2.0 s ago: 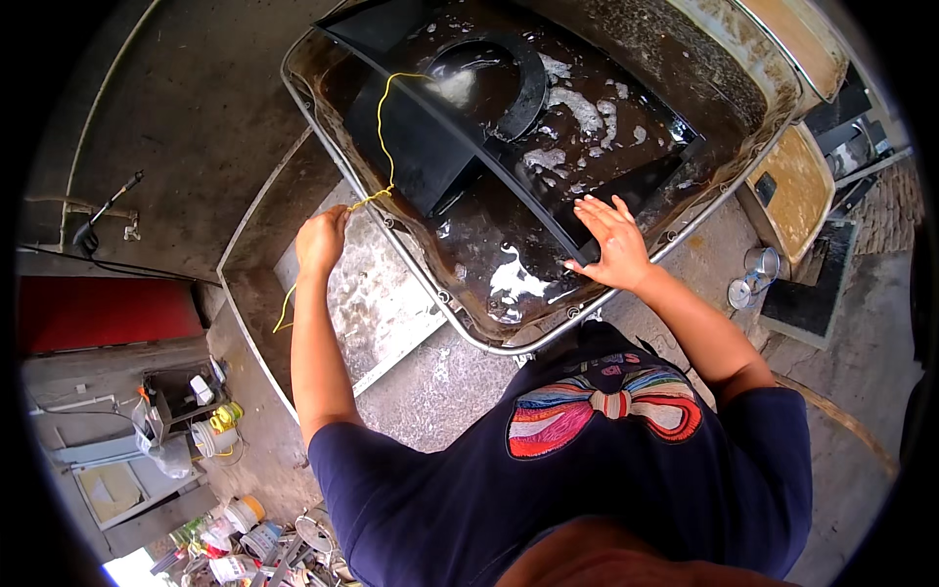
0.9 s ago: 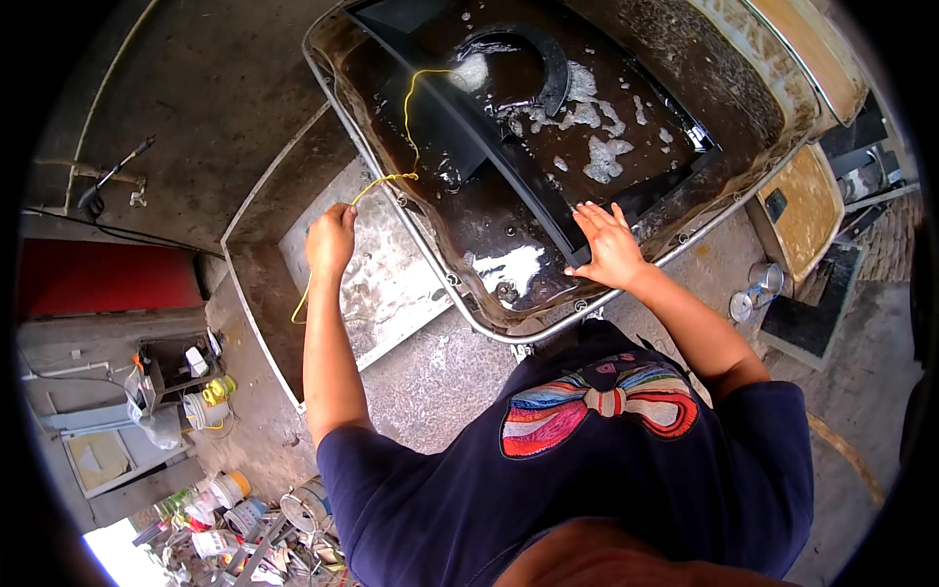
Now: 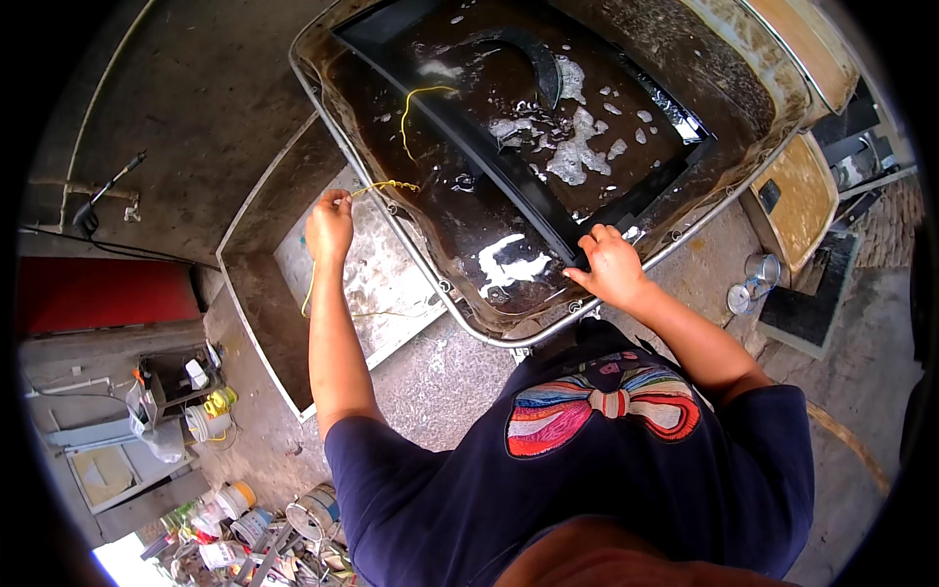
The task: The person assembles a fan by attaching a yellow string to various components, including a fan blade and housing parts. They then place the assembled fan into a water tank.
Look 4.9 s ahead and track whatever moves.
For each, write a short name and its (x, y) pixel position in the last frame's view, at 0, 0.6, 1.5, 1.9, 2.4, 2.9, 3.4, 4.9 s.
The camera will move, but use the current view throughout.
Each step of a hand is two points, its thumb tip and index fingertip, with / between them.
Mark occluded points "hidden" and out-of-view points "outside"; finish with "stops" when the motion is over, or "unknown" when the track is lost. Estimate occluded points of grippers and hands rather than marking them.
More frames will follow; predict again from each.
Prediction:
large black fan hood housing: (519, 120) (524, 126) (524, 128) (523, 124) (524, 132) (527, 130) (529, 129) (540, 136)
left hand: (347, 199)/(345, 198) (346, 196)/(344, 195) (336, 218)/(328, 220) (335, 217)/(329, 222) (340, 210)/(333, 215) (340, 210)/(333, 214) (339, 212)/(332, 215) (339, 198)/(332, 202)
right hand: (573, 274)/(589, 252) (579, 287)/(588, 256) (561, 288)/(572, 260) (558, 283)/(564, 254) (560, 275)/(567, 257) (619, 244)/(624, 233) (616, 245)/(620, 236) (615, 246)/(619, 241)

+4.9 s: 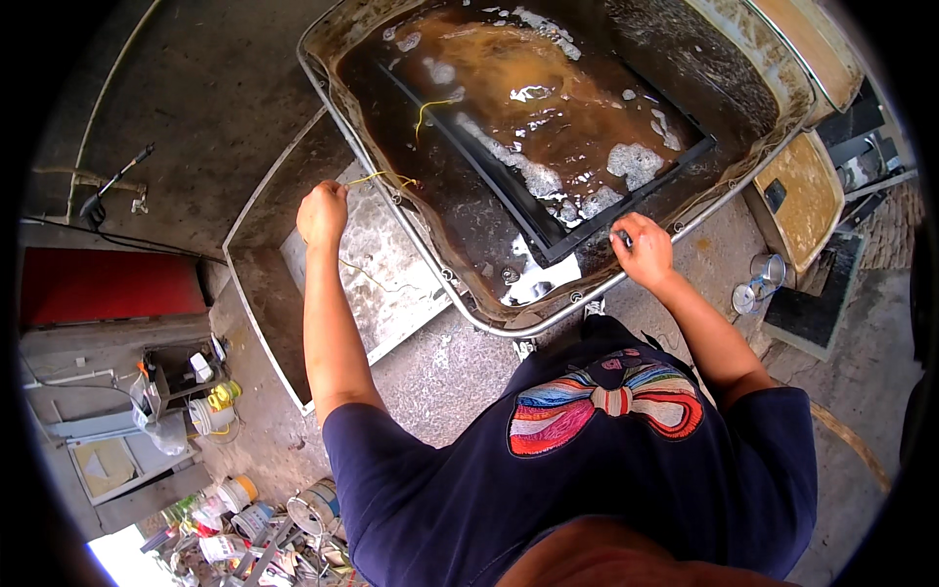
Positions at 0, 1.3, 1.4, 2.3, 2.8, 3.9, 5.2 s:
large black fan hood housing: (543, 129) (569, 147) (573, 148) hidden hidden hidden hidden
knotted yellow string: (387, 173) (388, 157) (390, 155) (393, 156) (379, 166) (379, 155) (346, 326)
left hand: (345, 188)/(338, 192) (354, 167)/(345, 170) (355, 166)/(346, 169) (367, 171)/(356, 172) (370, 178)/(362, 185) (397, 206)/(399, 213) (537, 532)/(532, 536)
right hand: (617, 237)/(621, 232) (613, 235)/(615, 218) (615, 229)/(617, 211) (639, 212)/(640, 203) (639, 212)/(640, 205) (636, 211)/(638, 207) (383, 311)/(363, 299)

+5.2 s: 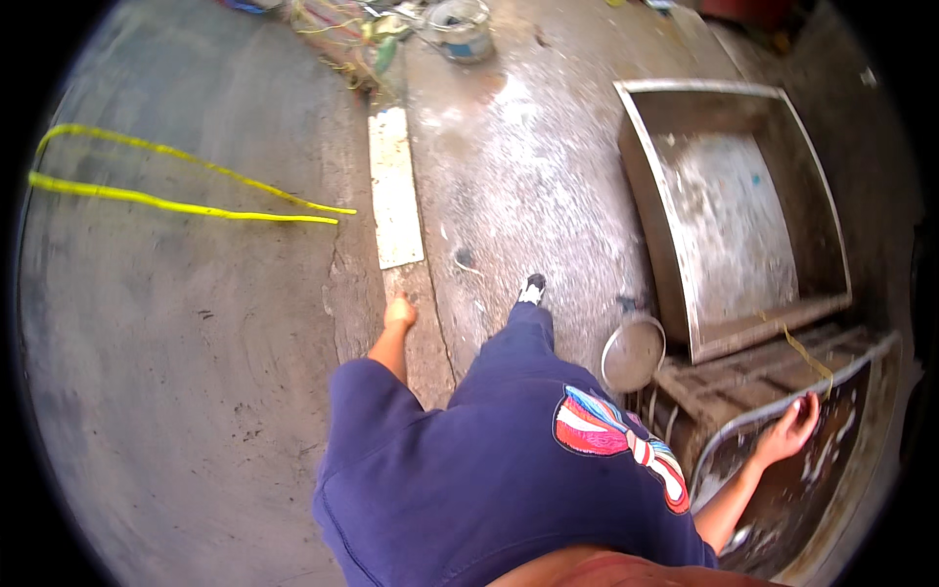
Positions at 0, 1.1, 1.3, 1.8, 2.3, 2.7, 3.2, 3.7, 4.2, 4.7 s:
long wavy yellow string: hidden hidden hidden (322, 6) (322, 6) (321, 4) outside outside outside outside
left hand: (418, 308)/(410, 295) (383, 136)/(377, 138) (343, 86)/(336, 92) (317, 29)/(305, 37) (319, 1)/(312, 3) outside/(328, 4) outside outside outside outside
right hand: (796, 404)/(809, 394) (615, 53)/(615, 52) (605, 31)/(605, 30) (603, 27)/(605, 29) (562, 7)/(564, 8) (561, 3)/(565, 5) (564, 8)/(567, 10) outside outside unknown

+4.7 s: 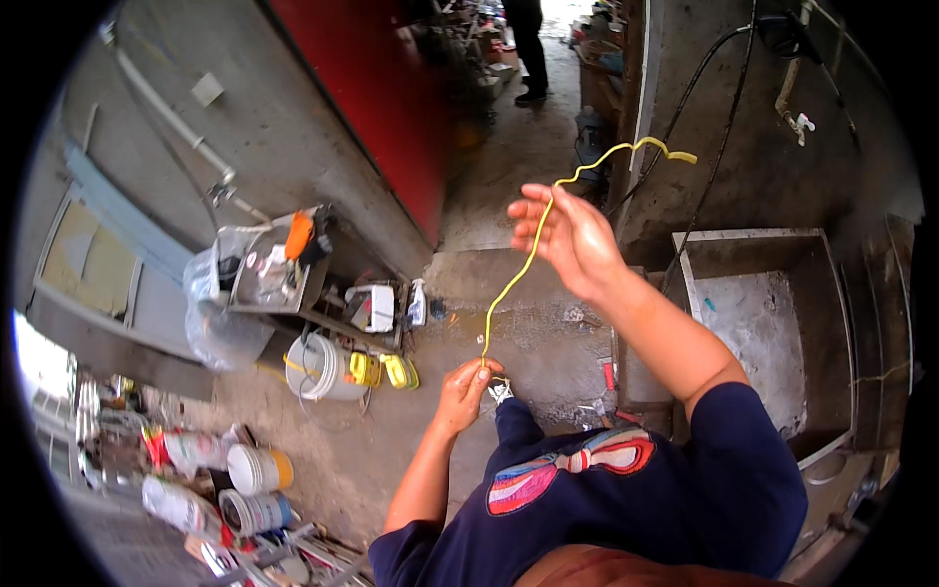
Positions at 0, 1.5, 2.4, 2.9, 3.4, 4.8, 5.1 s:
long wavy yellow string: (525, 264) outside outside outside outside outside outside
left hand: (489, 368)/(499, 370) (495, 78)/(493, 70) (545, 34)/(547, 31) (567, 28)/(570, 27) (574, 16)/(576, 16) outside outside
right hand: (560, 189)/(531, 193) outside outside outside outside outside outside

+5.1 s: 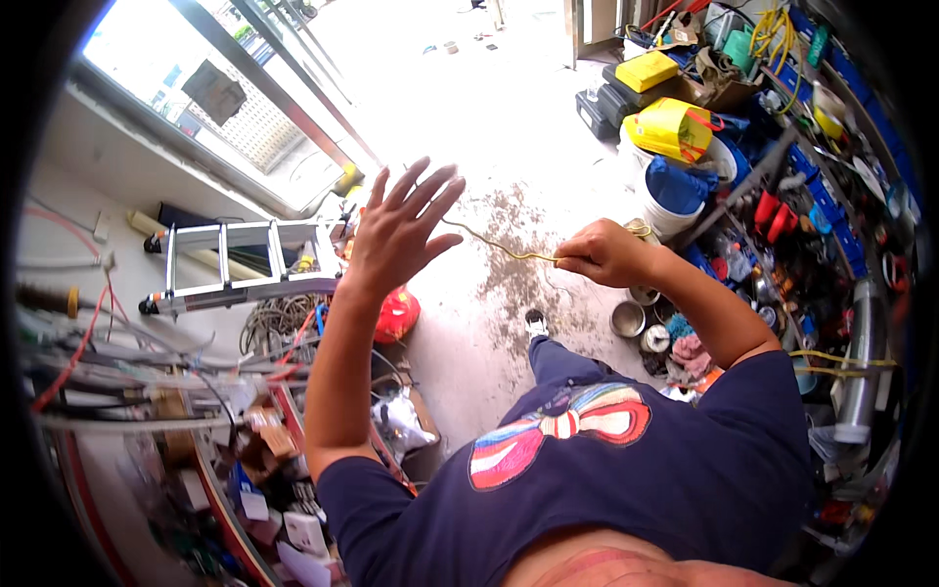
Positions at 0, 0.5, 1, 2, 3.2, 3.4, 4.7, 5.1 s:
long wavy yellow string: (536, 257) (426, 68) (437, 6) outside outside outside outside (493, 2)
left hand: (454, 240)/(452, 193) (384, 90)/(369, 95) (404, 22)/(400, 29) outside outside outside outside outside
right hand: (564, 265)/(571, 263) (436, 60)/(449, 60) (439, 2)/(446, 2) outside outside outside outside (492, 2)/(491, 3)

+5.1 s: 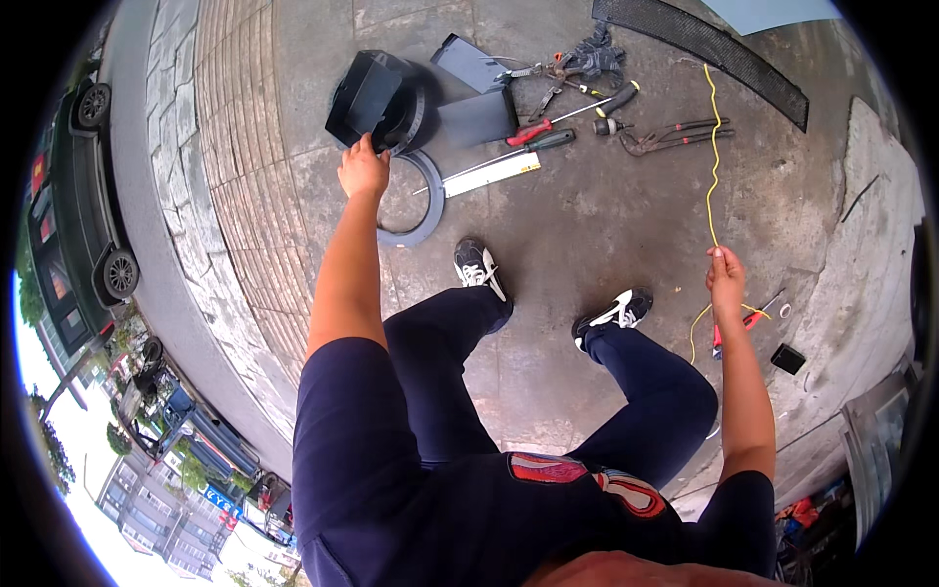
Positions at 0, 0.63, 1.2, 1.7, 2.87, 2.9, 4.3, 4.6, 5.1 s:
long wavy yellow string: (713, 235) (732, 182) (651, 187) (619, 211) (748, 265) (746, 264) (730, 301) (746, 303) (747, 303)
black rectangular plastic tray: (370, 100) (605, 197) (583, 213) stops
flat black metal ring: (401, 197) (401, 197) (401, 198) (379, 225) (725, 259) (726, 259) (722, 284) (743, 287) (740, 288)
black cylindrical fan wheel: (411, 117) (411, 117) (411, 117) (411, 117) (411, 117) (411, 117) (700, 92) (713, 117) (705, 98)
left hand: (387, 152)/(369, 137) (572, 221)/(575, 215) (445, 225)/(430, 203) (395, 266)/(387, 251) (608, 179)/(616, 149) (579, 149)/(580, 118) (716, 34)/(707, 51) (750, 66)/(733, 76) (737, 54)/(724, 61)
right hand: (717, 249)/(709, 253) (737, 196)/(727, 197) (675, 213)/(670, 224) (660, 231)/(659, 242) (748, 290)/(739, 283) (748, 292)/(739, 285) (751, 326)/(737, 324) (762, 328)/(750, 325) (760, 325)/(749, 328)

